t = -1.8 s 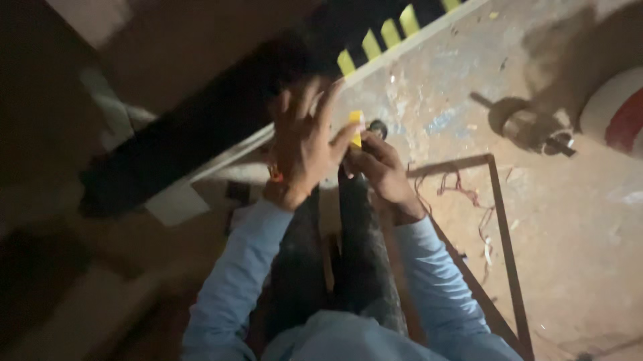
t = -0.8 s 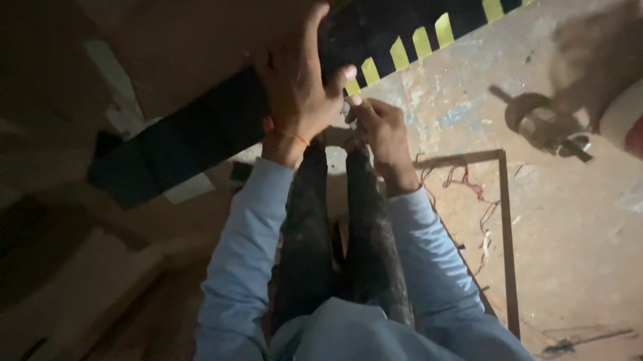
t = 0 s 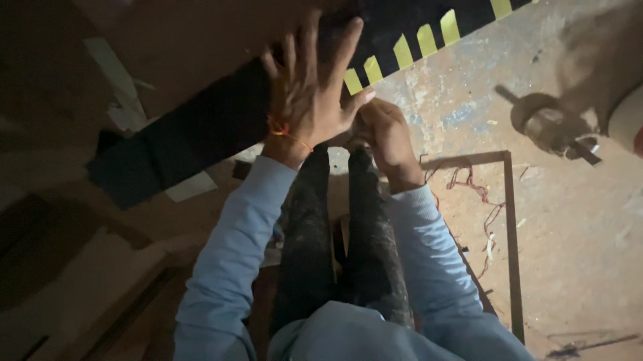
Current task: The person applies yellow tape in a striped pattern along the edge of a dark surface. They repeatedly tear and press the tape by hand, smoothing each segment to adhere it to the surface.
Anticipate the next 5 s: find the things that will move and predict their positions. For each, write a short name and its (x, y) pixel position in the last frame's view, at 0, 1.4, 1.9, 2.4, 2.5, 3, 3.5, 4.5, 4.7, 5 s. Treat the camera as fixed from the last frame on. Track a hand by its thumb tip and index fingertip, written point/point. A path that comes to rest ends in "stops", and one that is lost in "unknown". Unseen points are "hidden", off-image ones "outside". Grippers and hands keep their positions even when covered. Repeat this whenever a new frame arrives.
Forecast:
roll of yellow tape: (360, 118) (344, 123) (343, 115) (343, 110) (340, 109) (341, 108) (341, 106) (349, 114) (343, 116) (343, 127)
left hand: (370, 93)/(354, 23) (328, 57)/(319, 58) (341, 51)/(319, 6) (303, 81)/(312, 32) (286, 67)/(299, 28) (312, 85)/(300, 36) (316, 84)/(306, 37) (349, 79)/(322, 14) (344, 74)/(318, 7) (345, 76)/(324, 9)
right hand: (365, 102)/(358, 118) (345, 98)/(344, 124) (354, 104)/(344, 120) (355, 106)/(344, 110) (351, 107)/(342, 111) (353, 104)/(346, 109) (351, 95)/(345, 104) (349, 83)/(340, 95) (349, 86)/(339, 99) (300, 137)/(296, 141)

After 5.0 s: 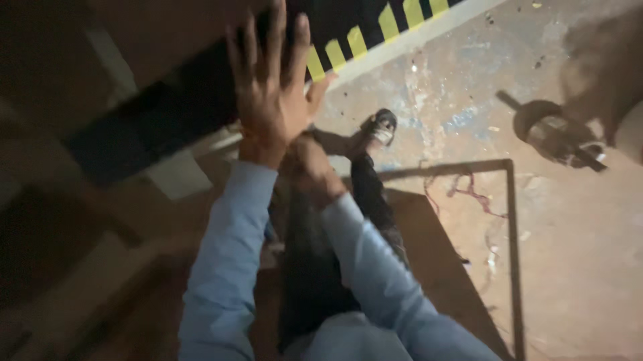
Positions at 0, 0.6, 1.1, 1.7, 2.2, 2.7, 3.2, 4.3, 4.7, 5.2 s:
roll of yellow tape: (328, 124) (328, 145) (356, 138) (344, 120) (319, 118) (322, 116) (316, 115) (310, 136) (325, 162) (346, 157)
left hand: (328, 72)/(303, 4) (298, 98)/(294, 46) (303, 80)/(281, 40) (288, 68)/(278, 36) (316, 64)/(305, 67) (312, 49)/(278, 3) (315, 81)/(281, 7) (323, 88)/(296, 24) (329, 80)/(294, 9) (294, 35)/(288, 14)
right hand: (288, 134)/(284, 139) (334, 155)/(329, 146) (354, 150)/(354, 138) (341, 131)/(340, 114) (325, 111)/(321, 125) (321, 96)/(317, 113) (319, 101)/(313, 111) (302, 103)/(304, 112) (341, 139)/(334, 146) (364, 140)/(356, 149)

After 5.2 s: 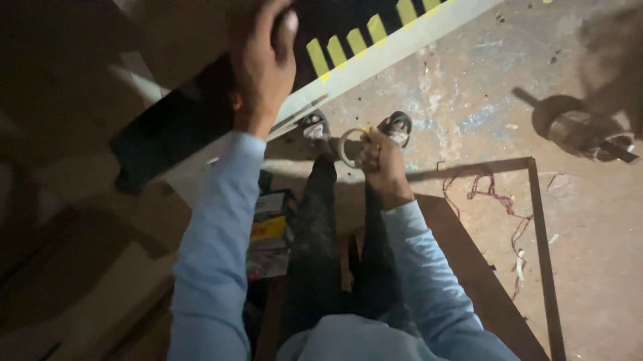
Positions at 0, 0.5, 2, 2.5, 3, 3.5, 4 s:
roll of yellow tape: (356, 147) (363, 144) (414, 112) outside outside outside outside
small white cloth: hidden hidden hidden hidden outside (307, 66) (212, 155)
left hand: (293, 21)/(287, 1) (280, 39)/(272, 42) (334, 155)/(353, 140) unknown
right hand: (373, 129)/(365, 138) (379, 127)/(372, 136) (425, 105)/(415, 115) outside outside outside outside

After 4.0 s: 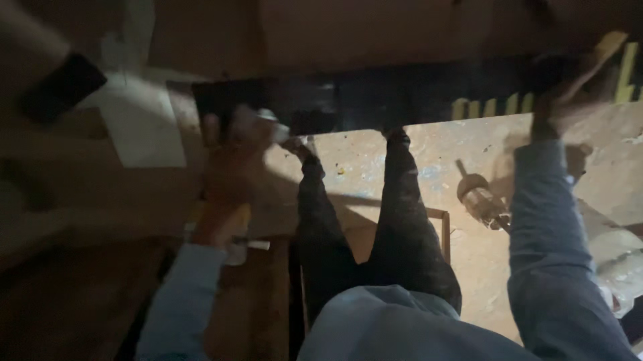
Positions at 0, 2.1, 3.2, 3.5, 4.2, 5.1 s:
roll of yellow tape: (607, 50) (451, 124) (399, 101) (406, 101) (398, 108) (368, 123)
small white cloth: (271, 125) hidden outside stops
right hand: (592, 62)/(589, 54) (468, 146)/(460, 129) (409, 98)/(391, 113) (415, 95)/(398, 109) (409, 104)/(393, 112) (386, 109)/(387, 116)

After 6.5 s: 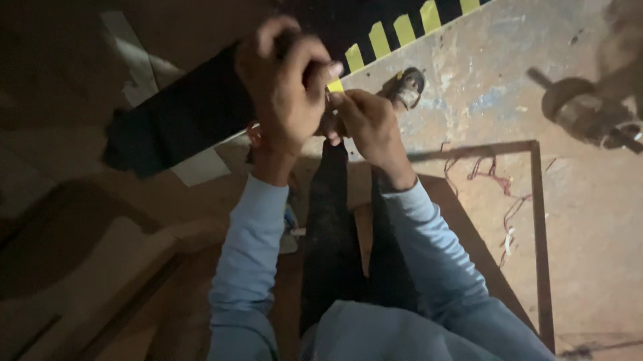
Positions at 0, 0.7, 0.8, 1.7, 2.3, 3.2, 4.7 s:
roll of yellow tape: (335, 110) (334, 117) (334, 119) (346, 135) (323, 122) (331, 126) (343, 110)
left hand: (337, 61)/(316, 42) (344, 94)/(309, 21) (340, 87)/(313, 15) (349, 140)/(331, 106) (310, 68)/(293, 68) (339, 94)/(300, 15) (330, 55)/(322, 59)
right hand: (336, 97)/(328, 113) (343, 101)/(333, 119) (342, 98)/(335, 120) (353, 156)/(340, 136) (321, 105)/(322, 130) (338, 106)/(336, 123) (342, 91)/(334, 106)

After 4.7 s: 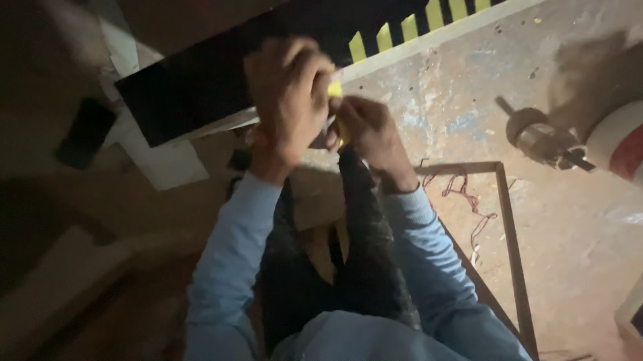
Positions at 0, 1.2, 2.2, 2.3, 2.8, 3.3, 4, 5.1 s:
roll of yellow tape: (337, 122) (321, 128) (330, 129) (332, 125) (326, 122) (331, 122) (302, 135) (303, 111)
left hand: (331, 71)/(324, 74) (338, 91)/(330, 19) (337, 127)/(314, 79) (339, 129)/(322, 98) (321, 57)/(306, 59) (335, 52)/outside (329, 102)/(333, 27) (306, 70)/(301, 74)
right hand: (338, 105)/(328, 119) (344, 99)/(336, 117) (331, 154)/(323, 134) (334, 152)/(323, 134) (332, 101)/(319, 112) (341, 110)/(326, 118) (319, 107)/(316, 116) (303, 124)/(298, 123)

